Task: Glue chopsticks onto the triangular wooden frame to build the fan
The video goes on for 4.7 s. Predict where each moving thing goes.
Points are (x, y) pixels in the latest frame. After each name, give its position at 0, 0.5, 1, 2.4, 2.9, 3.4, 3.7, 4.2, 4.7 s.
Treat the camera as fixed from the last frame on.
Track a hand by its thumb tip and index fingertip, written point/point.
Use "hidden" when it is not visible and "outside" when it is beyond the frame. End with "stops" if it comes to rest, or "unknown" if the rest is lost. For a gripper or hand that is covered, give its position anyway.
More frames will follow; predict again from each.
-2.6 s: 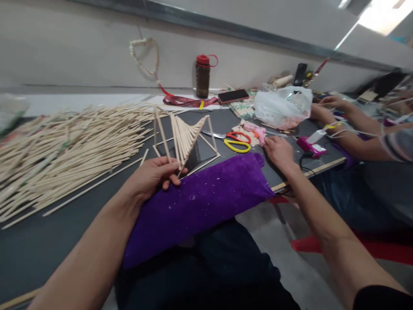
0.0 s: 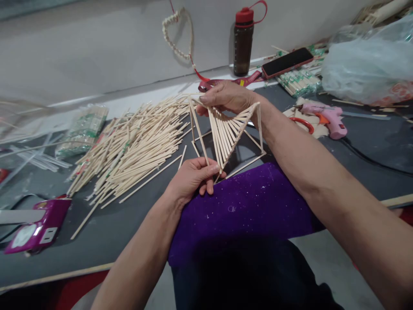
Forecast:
triangular wooden chopstick frame: (226, 138) (225, 136) (225, 137) (226, 139) (226, 138) (225, 139) (225, 139) (218, 136) (206, 130)
left hand: (222, 167)/(219, 171) (222, 167)/(218, 172) (221, 168)/(217, 169) (207, 168)/(202, 155) (221, 174)/(215, 163) (221, 174)/(215, 166) (221, 174)/(216, 165) (206, 162)/(204, 160) (191, 152)/(191, 149)
right hand: (198, 100)/(201, 111) (203, 99)/(204, 110) (202, 102)/(204, 112) (203, 102)/(203, 111) (201, 103)/(204, 112) (201, 103)/(205, 113) (200, 103)/(206, 114) (209, 73)/(208, 94) unknown

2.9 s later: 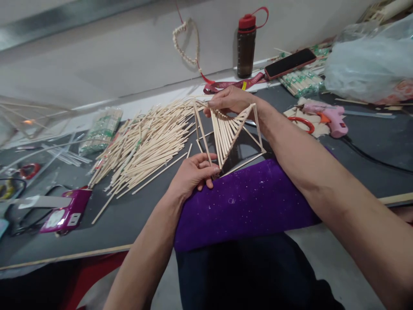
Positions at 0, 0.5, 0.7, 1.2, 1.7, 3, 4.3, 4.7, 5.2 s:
triangular wooden chopstick frame: (227, 136) (226, 138) (227, 137) (221, 135) (209, 129) (224, 133) (231, 135) (230, 136) (226, 136)
left hand: (222, 170)/(217, 160) (223, 170)/(218, 162) (222, 170)/(218, 162) (209, 159)/(207, 157) (195, 150)/(196, 147) (222, 160)/(219, 163) (211, 144)/(216, 150) (205, 145)/(212, 147) (205, 142)/(212, 150)
right hand: (205, 104)/(208, 112) (205, 104)/(208, 113) (204, 104)/(209, 114) (212, 77)/(212, 96) unknown

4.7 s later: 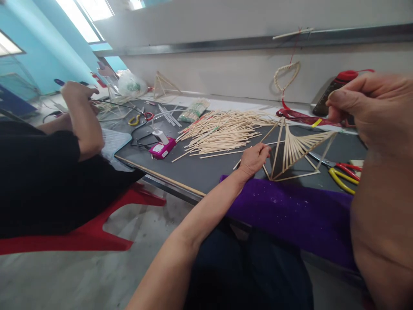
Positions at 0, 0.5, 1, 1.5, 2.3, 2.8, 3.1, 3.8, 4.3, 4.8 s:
single wooden chopstick: hidden hidden hidden hidden hidden hidden hidden hidden (215, 115) (226, 127)
left hand: (268, 148)/(271, 152) (272, 146)/(271, 154) (278, 159)/(278, 158) (278, 169)/(276, 171) (273, 152)/(269, 161) (261, 156)/(263, 157) (226, 139)/(228, 141) (216, 148)/(215, 149) (214, 131)/(214, 132) (232, 134)/(225, 135)
right hand: (329, 98)/(329, 106) (397, 102)/(381, 106) (323, 133)/(329, 123) (323, 134)/(328, 126) (324, 135)/(327, 129) (322, 136)/(326, 130) (322, 136)/(326, 130) (322, 136)/(324, 131) (322, 137)/(325, 130) (331, 131)/(334, 127)

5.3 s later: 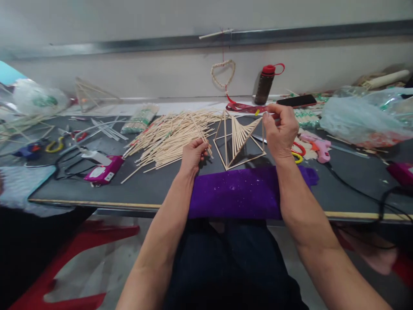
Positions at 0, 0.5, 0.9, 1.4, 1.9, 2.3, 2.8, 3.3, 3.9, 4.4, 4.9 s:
single wooden chopstick: (203, 138) (204, 139) (203, 140) (195, 140) (199, 121) (196, 127) (195, 131) (197, 136) (201, 130) (209, 130) (212, 129)
left hand: (210, 143)/(208, 143) (211, 143)/(208, 147) (209, 147)/(205, 149) (201, 137)/(200, 143) (214, 129)/(213, 133) (210, 133)/(209, 139) (206, 134)/(206, 141) (201, 131)/(201, 134) (207, 134)/(207, 135) (217, 137)/(214, 139) (221, 139)/(218, 140)
right hand: (266, 114)/(267, 110) (263, 118)/(262, 108) (258, 121)/(257, 112) (250, 126)/(245, 123) (219, 151)/(219, 153) (217, 153)/(220, 158) (212, 155)/(214, 162) (210, 153)/(214, 160) (208, 160)/(210, 159) (408, 73)/(394, 80) unknown

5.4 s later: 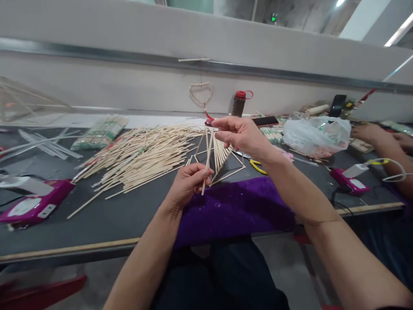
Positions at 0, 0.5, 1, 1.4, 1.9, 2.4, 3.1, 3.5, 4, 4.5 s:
single wooden chopstick: (208, 164) (212, 169) (213, 172) (217, 173) (218, 176) (217, 184) (219, 175) (221, 184) (224, 191) (226, 198)
left hand: (211, 171)/(212, 175) (217, 174)/(217, 177) (220, 177)/(216, 182) (222, 179)/(218, 185) (223, 181)/(220, 187) (221, 188)/(220, 193) (223, 186)/(219, 190) (226, 188)/(222, 193) (229, 194)/(226, 199) (232, 201)/(227, 206)
right hand: (215, 134)/(212, 128) (212, 135)/(219, 140) (217, 144)/(211, 140) (224, 146)/(217, 147) (227, 149)/(219, 149) (257, 139)/(251, 138) unknown

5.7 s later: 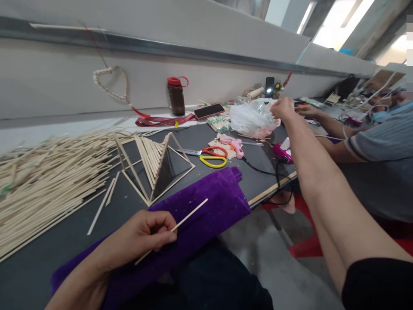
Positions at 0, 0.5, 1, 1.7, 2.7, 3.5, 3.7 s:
single wooden chopstick: (174, 229) (174, 228) (174, 227) (173, 226) (174, 225) (154, 209) (154, 208)
left hand: (181, 234)/(170, 242) (180, 232)/(171, 241) (181, 230)/(172, 240) (181, 230)/(173, 239) (179, 227)/(173, 236) (163, 210)/(167, 213) (161, 213)/(168, 212)
right hand: (271, 110)/(271, 112) (257, 128)/(255, 130) unknown

